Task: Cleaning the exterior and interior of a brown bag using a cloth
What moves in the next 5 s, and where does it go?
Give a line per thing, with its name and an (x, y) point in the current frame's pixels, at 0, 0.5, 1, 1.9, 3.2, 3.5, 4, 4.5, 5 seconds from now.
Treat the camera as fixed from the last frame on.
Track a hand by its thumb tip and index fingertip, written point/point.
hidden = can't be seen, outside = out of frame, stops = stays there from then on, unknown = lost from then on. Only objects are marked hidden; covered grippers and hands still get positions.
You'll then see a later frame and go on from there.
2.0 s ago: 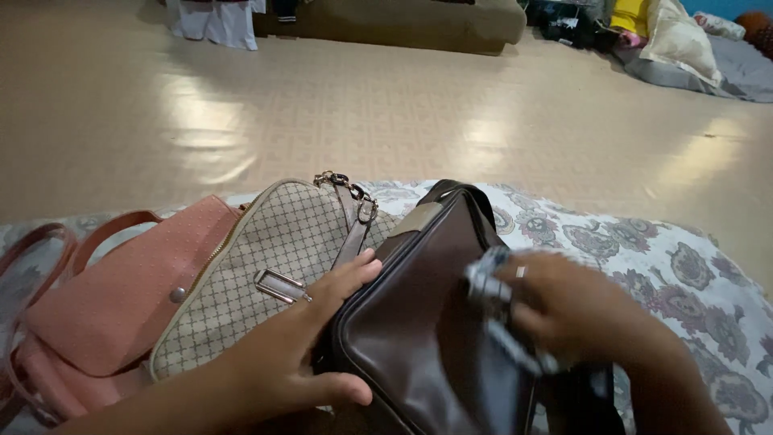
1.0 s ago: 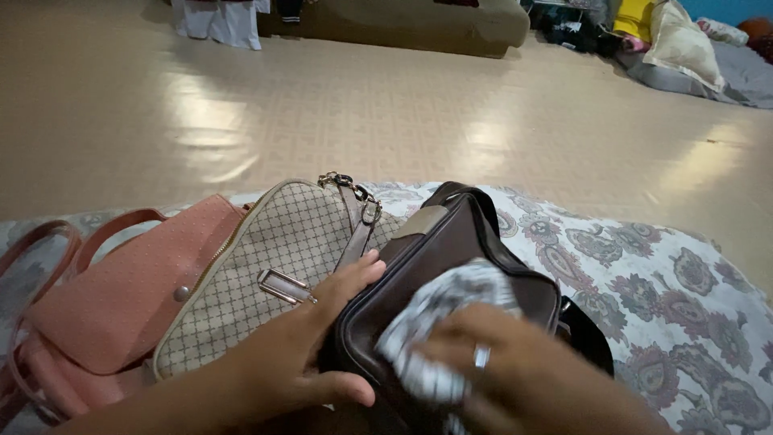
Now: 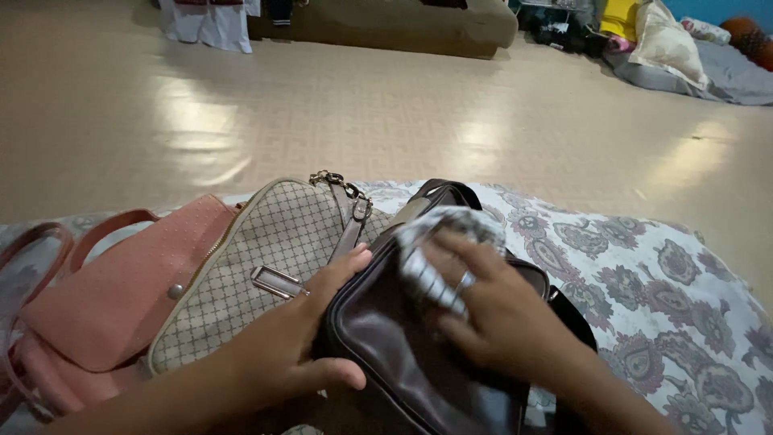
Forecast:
brown leather bag: (432, 317) (438, 306) (434, 315) (441, 298) (432, 312) (438, 299) (429, 314) (429, 305) (479, 242)
white checkered cloth: (441, 254) (396, 313) (432, 271) (403, 310) (480, 272) (423, 333) (478, 231) (514, 215) (628, 192)
left hand: (359, 383)/(362, 257) (358, 383)/(360, 258) (359, 386)/(360, 255) (362, 395)/(362, 263) (363, 394)/(366, 263) (359, 393)/(366, 265) (362, 388)/(364, 260) (332, 358)/(358, 251) (346, 323)/(326, 214)
right hand: (435, 322)/(418, 248) (422, 393)/(376, 315) (447, 325)/(409, 263) (423, 400)/(378, 353) (483, 293)/(459, 256) (442, 398)/(401, 357) (472, 272)/(475, 223) (518, 230)/(509, 227) (594, 229)/(593, 198)

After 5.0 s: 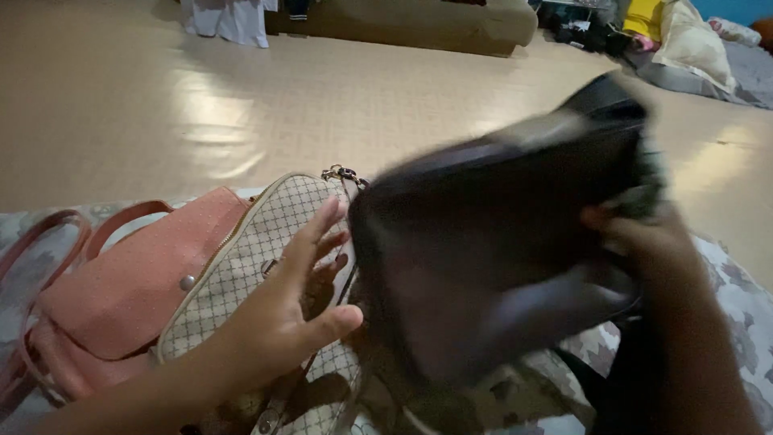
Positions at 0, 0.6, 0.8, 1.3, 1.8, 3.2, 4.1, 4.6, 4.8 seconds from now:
brown leather bag: (489, 242) (408, 227) (411, 227) (412, 235) (422, 240) (426, 240) (435, 246) (434, 245) (429, 239)
white checkered cloth: (643, 193) (445, 281) (467, 291) (490, 248) (556, 214) (465, 342) (461, 392) (439, 414) (459, 386)
left hand: (356, 316)/(337, 208) (373, 358)/(387, 271) (374, 357)/(396, 285) (391, 362)/(414, 310) (388, 366)/(396, 343) (392, 342)/(405, 318) (371, 395)/(334, 331) (362, 430)/(324, 391) (289, 358)/(266, 342)
right hand: (607, 230)/(607, 199) (444, 331)/(419, 292) (461, 325)/(442, 272) (493, 263)/(490, 230) (549, 255)/(549, 234) (472, 397)/(469, 322) outside/(470, 408) outside (468, 431)/(470, 414)

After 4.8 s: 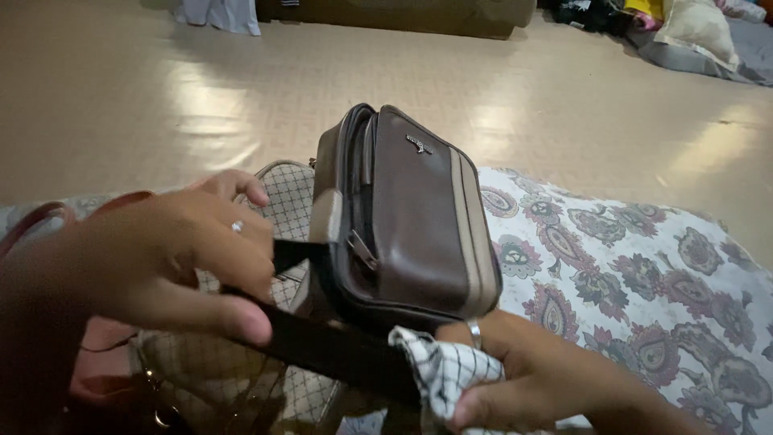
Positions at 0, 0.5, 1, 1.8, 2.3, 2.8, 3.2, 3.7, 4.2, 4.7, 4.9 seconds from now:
brown leather bag: (411, 220) (406, 227) (406, 224) (407, 226) (407, 226) (397, 226) (398, 231) (398, 227) (408, 225) (402, 224) (398, 226)
white checkered cloth: (444, 369) (425, 386) (462, 371) (466, 366) (471, 344) (460, 288) (425, 428) (581, 323) (581, 352) (537, 311) (528, 267)
left hand: (264, 344)/(244, 329) (368, 400)/(311, 352) (184, 235)/(151, 246) (356, 332)/(391, 293) (287, 235)/(298, 208) (181, 111)/(237, 76) (126, 146)/(177, 90) outside/(137, 130) (371, 390)/(425, 313) (321, 331)/(352, 319) (240, 204)/(279, 173)
right hand: (451, 413)/(455, 397) (427, 424)/(439, 412) (455, 382)/(448, 376) (473, 395)/(422, 356) (473, 342)/(456, 322) (499, 264)/(490, 265) outside (550, 348)/(527, 336) (640, 353)/(593, 334) (586, 274)/(532, 274) (552, 234)/(490, 237)

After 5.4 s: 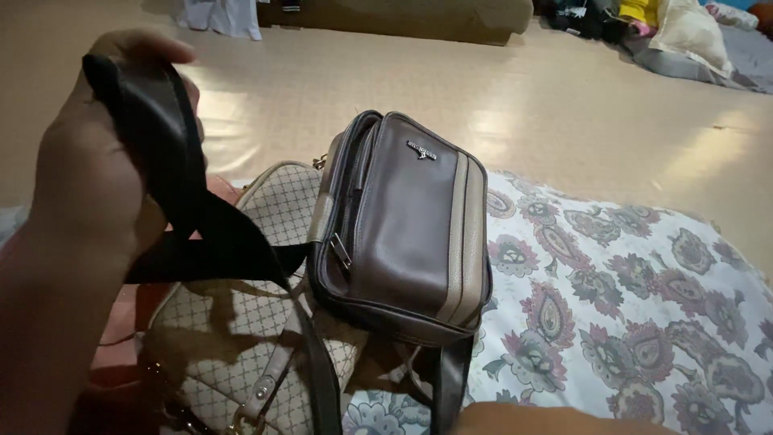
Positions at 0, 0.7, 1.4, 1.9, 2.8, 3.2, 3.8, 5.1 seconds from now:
white checkered cloth: (542, 286) (556, 308) (629, 224) (469, 361) (483, 422) (513, 416) (476, 338) (449, 367)
left hand: (136, 69)/(186, 61) (284, 291)/(340, 231) outside (372, 383)/(426, 376) (276, 244)/(314, 204) (231, 138)/(273, 128) (222, 211)/(254, 133) (341, 224)/(376, 219)
right hand: (622, 383)/(557, 351) (558, 265)/(523, 255) (693, 208)/(648, 183) (473, 335)/(417, 336) outside/(441, 403) outside/(493, 417) (476, 336)/(453, 312) (466, 396)/(410, 329)

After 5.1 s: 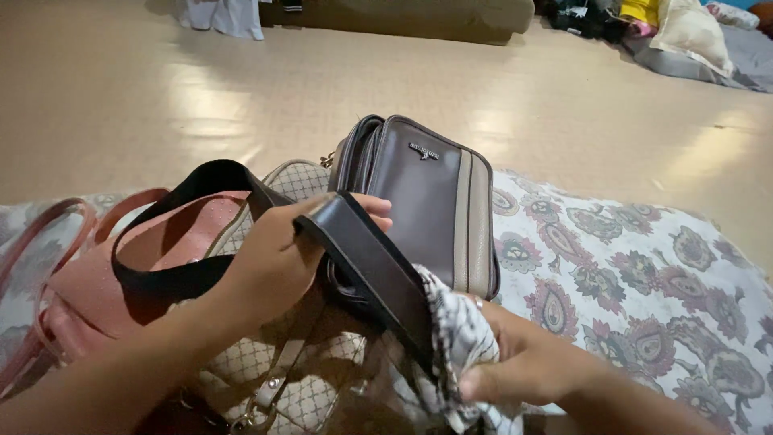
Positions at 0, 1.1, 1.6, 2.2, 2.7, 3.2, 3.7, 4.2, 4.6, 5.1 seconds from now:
brown leather bag: (413, 224) (423, 244) (421, 246) (424, 246) (427, 270) (424, 290) (425, 293) (432, 287) (428, 287) (437, 283)
white checkered cloth: (449, 350) (424, 405) (466, 203) (415, 300) (424, 287) (435, 233) (439, 217) (413, 258) (418, 249) (456, 347)
left hand: (345, 210)/(378, 207) (258, 213)/(344, 215) (340, 348)/(417, 300) (353, 245)/(359, 175) (354, 270)/(377, 191) (354, 279)/(384, 202) (353, 279)/(388, 202) (356, 274)/(387, 199) (356, 269)/(396, 209) (359, 269)/(411, 220)
right hand: (467, 375)/(412, 316) (450, 423)/(451, 426) (484, 240)/(487, 187) (442, 341)/(415, 304) (444, 325)/(416, 310) (442, 282)/(410, 264) (447, 250)/(414, 242) (419, 305)/(392, 291) (440, 281)/(410, 265) (479, 420)/(442, 398)

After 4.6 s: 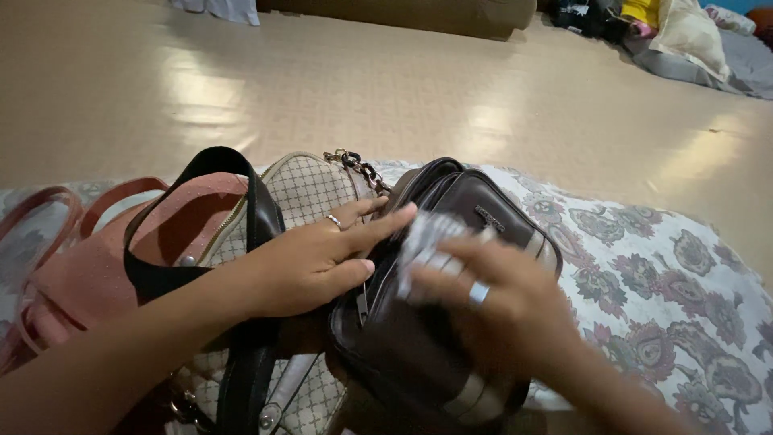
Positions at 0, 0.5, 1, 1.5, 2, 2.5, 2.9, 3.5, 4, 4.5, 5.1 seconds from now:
brown leather bag: (441, 290) (450, 286) (449, 284) (442, 286) (440, 286) (442, 289) (441, 291) (442, 289) (443, 284) (423, 282) (420, 277)
white checkered cloth: (432, 251) (468, 352) (455, 350) (480, 313) (531, 213) (494, 159) (523, 217) (434, 236) (446, 326) (534, 243) (468, 277)
left hand: (367, 270)/(409, 209) (370, 270)/(423, 221) (369, 271)/(417, 223) (364, 270)/(414, 222) (363, 267)/(414, 216) (364, 264)/(413, 218) (365, 266)/(414, 218) (384, 269)/(405, 221) (383, 267)/(409, 221) (370, 281)/(393, 203) (378, 273)/(416, 244)
right hand: (454, 284)/(425, 268) (491, 426)/(454, 404) (477, 414)/(444, 407) (499, 333)/(479, 330) (526, 247)/(517, 222) (492, 180)/(480, 166) (519, 231)/(509, 212) (448, 278)/(428, 253) (480, 354)/(445, 338) (528, 290)/(510, 204) (488, 329)/(469, 282)

